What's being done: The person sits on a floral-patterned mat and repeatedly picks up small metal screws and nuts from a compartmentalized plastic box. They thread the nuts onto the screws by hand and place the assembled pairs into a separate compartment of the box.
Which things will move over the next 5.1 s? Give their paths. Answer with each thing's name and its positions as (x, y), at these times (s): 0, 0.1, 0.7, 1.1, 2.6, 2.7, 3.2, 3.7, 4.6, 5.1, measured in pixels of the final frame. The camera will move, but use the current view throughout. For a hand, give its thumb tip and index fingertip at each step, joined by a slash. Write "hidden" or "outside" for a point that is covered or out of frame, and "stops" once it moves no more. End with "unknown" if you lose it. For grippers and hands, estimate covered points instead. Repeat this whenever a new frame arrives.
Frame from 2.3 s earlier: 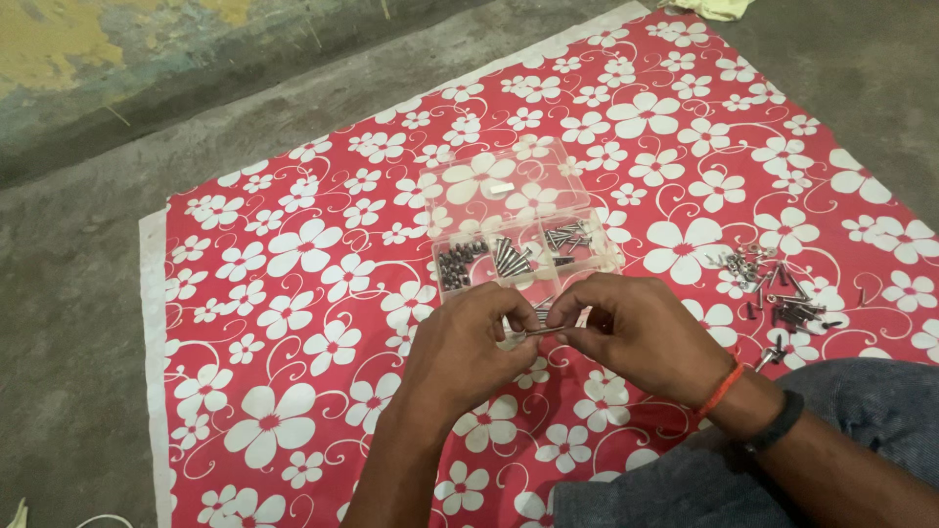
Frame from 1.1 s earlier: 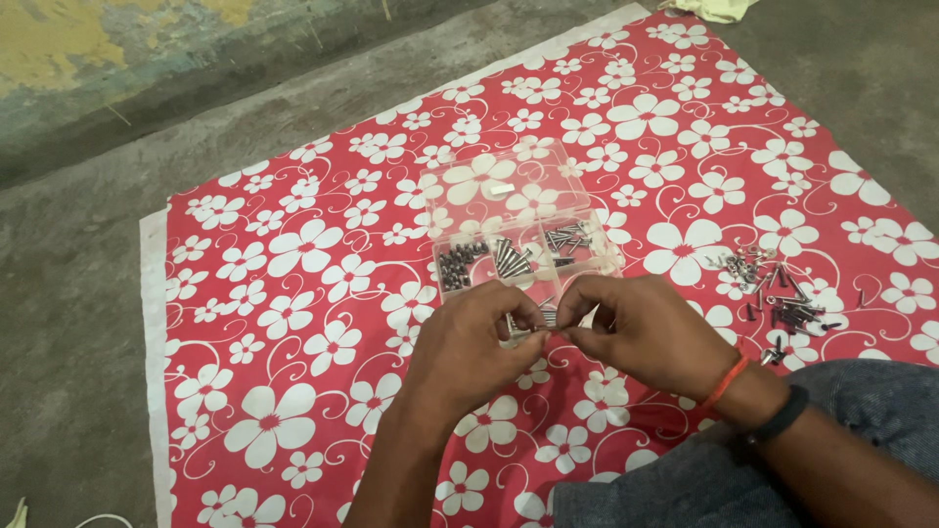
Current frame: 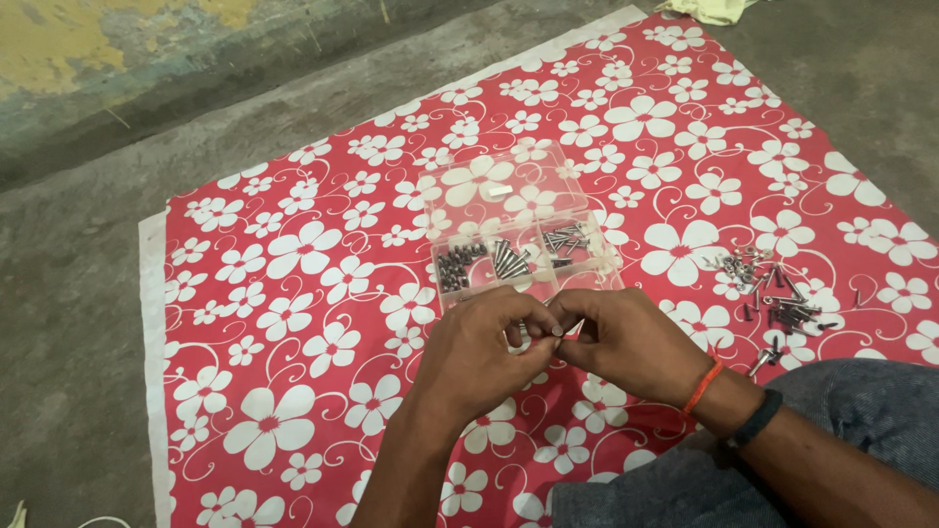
long silver screw: (558, 331) (557, 331) (558, 331) (543, 332) (541, 321) (541, 321) hidden hidden hidden hidden
long silver screw: hidden hidden hidden hidden hidden hidden hidden hidden (608, 325) (554, 348)
left hand: (552, 345)/(548, 329) (551, 343)/(552, 326) (553, 346)/(553, 330) (542, 343)/(523, 328) (461, 303)/(455, 290) (461, 305)/(457, 290) (469, 300)/(463, 283) (470, 300)/(466, 286) (477, 298)/(474, 283) (547, 364)/(537, 350)
right hand: (557, 348)/(540, 327) (554, 349)/(543, 331) (556, 348)/(548, 333) (554, 339)/(559, 324) (574, 317)/(567, 302) (579, 310)/(573, 296) (836, 216)/(836, 209) (802, 283)/(820, 286) (606, 340)/(585, 320) (556, 357)/(538, 342)

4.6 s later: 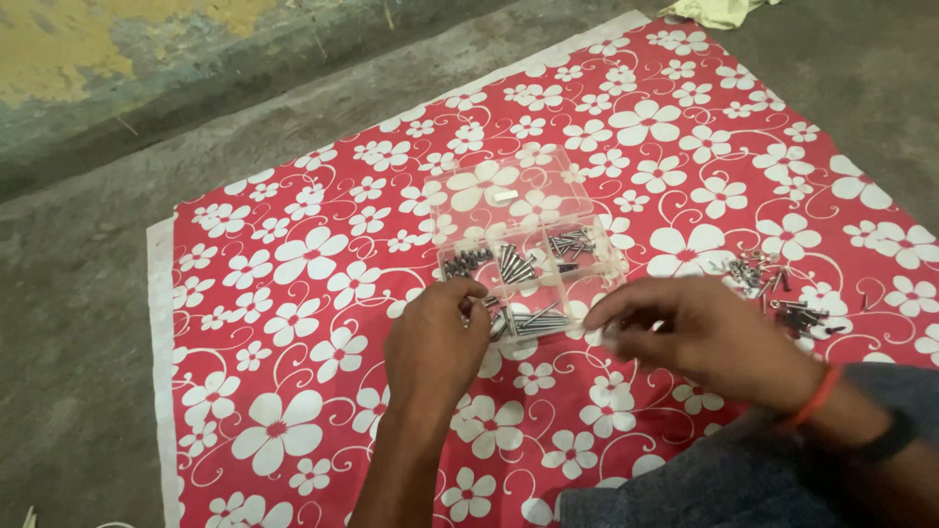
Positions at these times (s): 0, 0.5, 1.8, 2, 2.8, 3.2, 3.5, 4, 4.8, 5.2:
long silver screw: (612, 333) (557, 356) (548, 356) (547, 355) (543, 332) (554, 345) (554, 346) (548, 349) (545, 354) (555, 351)
left hand: (479, 305)/(477, 290) (551, 372)/(541, 358) (547, 366)/(536, 358) (550, 368)/(535, 360) (549, 360)/(542, 324) (539, 360)/(537, 339) (537, 357)/(537, 341) (552, 359)/(542, 345) (551, 368)/(539, 353) (550, 358)/(542, 337)
right hand: (610, 348)/(589, 327) (559, 365)/(541, 350) (555, 361)/(544, 352) (556, 362)/(542, 353) (564, 342)/(559, 328) (566, 351)/(556, 334) (567, 352)/(556, 333) (558, 357)/(555, 334) (554, 364)/(550, 336) (561, 358)/(559, 339)

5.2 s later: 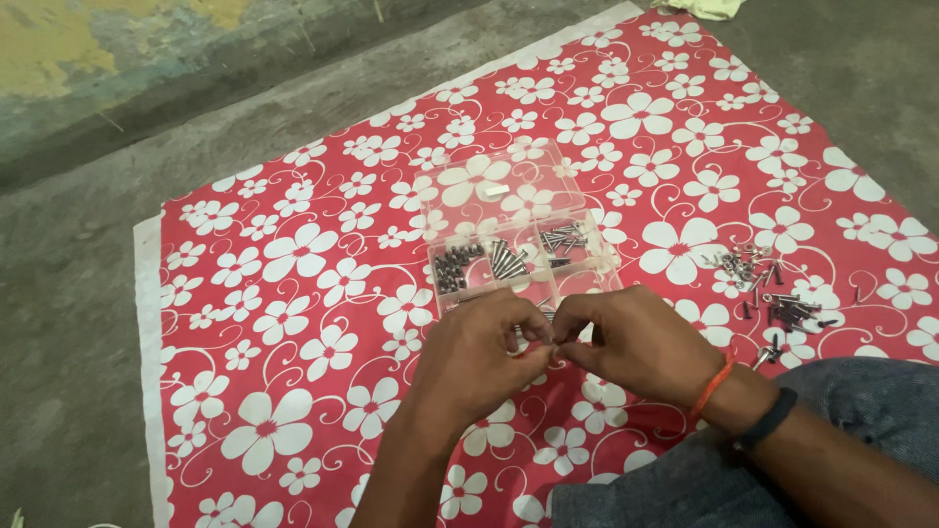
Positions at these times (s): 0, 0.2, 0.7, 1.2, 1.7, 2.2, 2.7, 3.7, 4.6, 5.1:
left hand: (548, 354)/(540, 333) (555, 356)/(547, 336) (552, 358)/(547, 343) (546, 350)/(533, 332) (543, 361)/(538, 339) (542, 356)/(536, 337) (564, 353)/(565, 340) (460, 320)/(458, 304) (472, 317)/(469, 304) (471, 316)/(471, 304)
right hand: (559, 353)/(556, 334) (560, 357)/(553, 338) (560, 360)/(547, 335) (566, 349)/(564, 327) (554, 358)/(554, 335) (567, 346)/(564, 325) (567, 360)/(553, 334) (593, 308)/(586, 290) (814, 296)/(807, 292) (780, 327)/(769, 307)

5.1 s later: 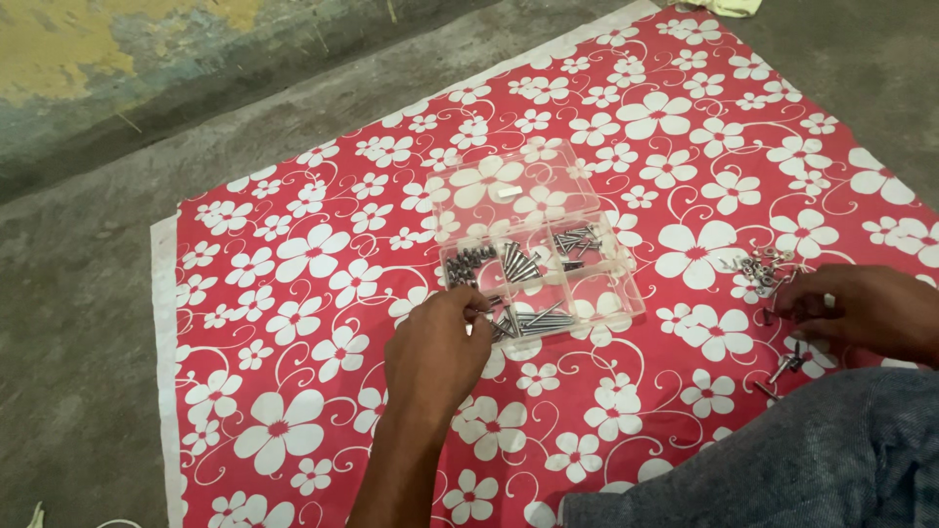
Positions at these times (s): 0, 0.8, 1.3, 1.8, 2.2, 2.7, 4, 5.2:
short dark screw: hidden hidden hidden hidden (577, 316) (563, 324) (568, 347) (563, 346)
left hand: (480, 321)/(480, 309) (480, 325)/(482, 311) (483, 324)/(484, 314) (501, 326)/(505, 310) (572, 330)/(570, 307) (556, 319)/(555, 310) (563, 358)/(557, 339) (566, 363)/(554, 343)
right hand: (799, 334)/(787, 314) (777, 324)/(766, 317) (776, 329)/(742, 313) (748, 306)/(745, 296) (598, 344)/(595, 325) (575, 331)/(573, 329) (566, 351)/(569, 348) (569, 354)/(557, 343)

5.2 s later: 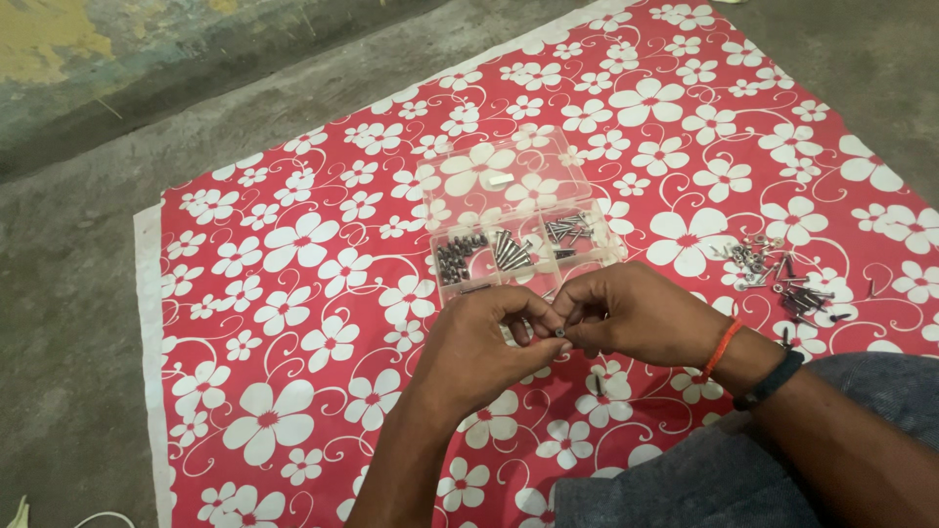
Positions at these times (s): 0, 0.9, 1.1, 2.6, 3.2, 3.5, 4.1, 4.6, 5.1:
short dark screw: (559, 333) (549, 327) (547, 330) (554, 333) (550, 323) (581, 284) (585, 239) hidden hidden
short black screw: (599, 384) (599, 384) (599, 384) (599, 384) (599, 384) (599, 384) (599, 384) (583, 367) (568, 350)
left hand: (562, 349)/(550, 329) (539, 340)/(531, 323) (545, 342)/(537, 328) (547, 343)/(545, 319) (536, 327)/(537, 304) (515, 336)/(513, 326) (518, 368)/(517, 357) (528, 364)/(518, 355) (528, 361)/(516, 350)
right hand: (564, 341)/(553, 330) (565, 334)/(563, 324) (563, 333)/(558, 319) (564, 340)/(548, 319) (574, 332)/(561, 314) (585, 290)/(584, 279) (592, 245)/(597, 237) (620, 392)/(608, 393) (610, 391)/(604, 381)

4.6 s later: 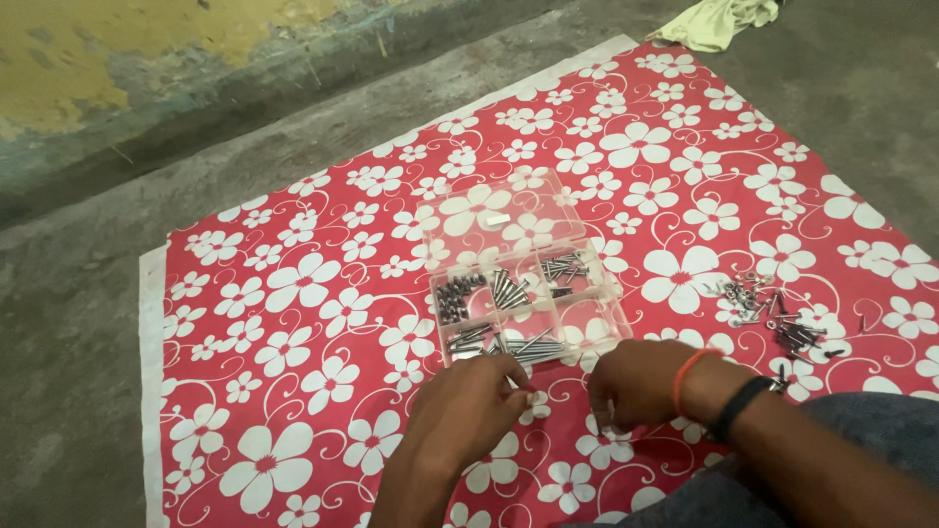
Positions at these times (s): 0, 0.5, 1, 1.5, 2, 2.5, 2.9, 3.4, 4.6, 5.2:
short black screw: (583, 404) (567, 387) (553, 370) (547, 377) (546, 376) (547, 376) (542, 365) (541, 362) (538, 364) hidden
left hand: (528, 401)/(518, 391) (529, 397)/(516, 386) (550, 382)/(539, 362) (545, 384)/(543, 362) (543, 383)/(543, 361) (545, 383)/(543, 363) (535, 375)/(526, 360) (537, 366)/(525, 354) (540, 372)/(527, 363) (516, 350)/(515, 338)
right hand: (620, 427)/(608, 427) (609, 425)/(603, 415) (553, 367)/(547, 363) (555, 381)/(546, 368) (555, 381)/(546, 365) (554, 384)/(545, 366) (555, 365)/(552, 347) (552, 363)/(554, 346) (547, 365)/(546, 352) (595, 252)/(595, 243)

